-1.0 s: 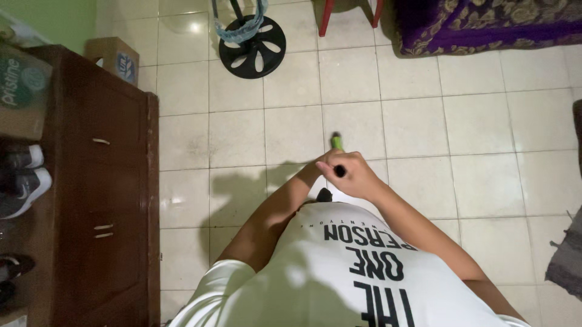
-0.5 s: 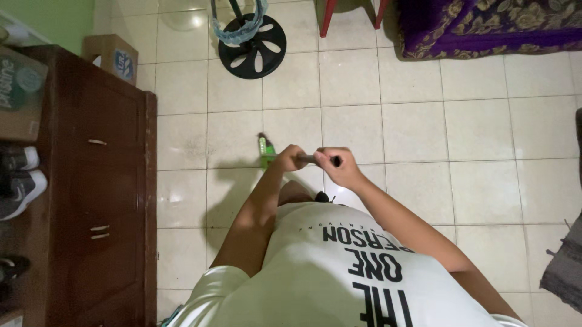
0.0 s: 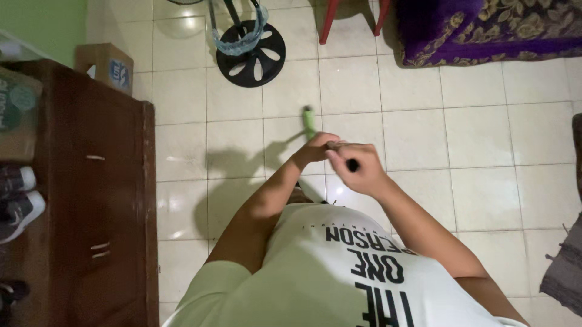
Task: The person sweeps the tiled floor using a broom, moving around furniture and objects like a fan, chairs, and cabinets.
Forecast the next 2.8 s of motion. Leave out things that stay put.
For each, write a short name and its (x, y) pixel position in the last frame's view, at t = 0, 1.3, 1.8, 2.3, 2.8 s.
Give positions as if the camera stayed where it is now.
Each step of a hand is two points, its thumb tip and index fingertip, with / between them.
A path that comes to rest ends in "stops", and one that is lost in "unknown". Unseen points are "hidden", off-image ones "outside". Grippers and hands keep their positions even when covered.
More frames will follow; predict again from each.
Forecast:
broom with green head: (309, 125) (311, 48) (255, 60) outside (293, 27)
left hand: (339, 145)/(334, 148) (330, 91)/(328, 90) (299, 75)/(296, 79) (329, 38)/(325, 33) (316, 64)/(307, 66)
right hand: (331, 154)/(343, 165) (296, 54)/(309, 64) (304, 15)/(314, 30) outside (285, 39)/(297, 49)

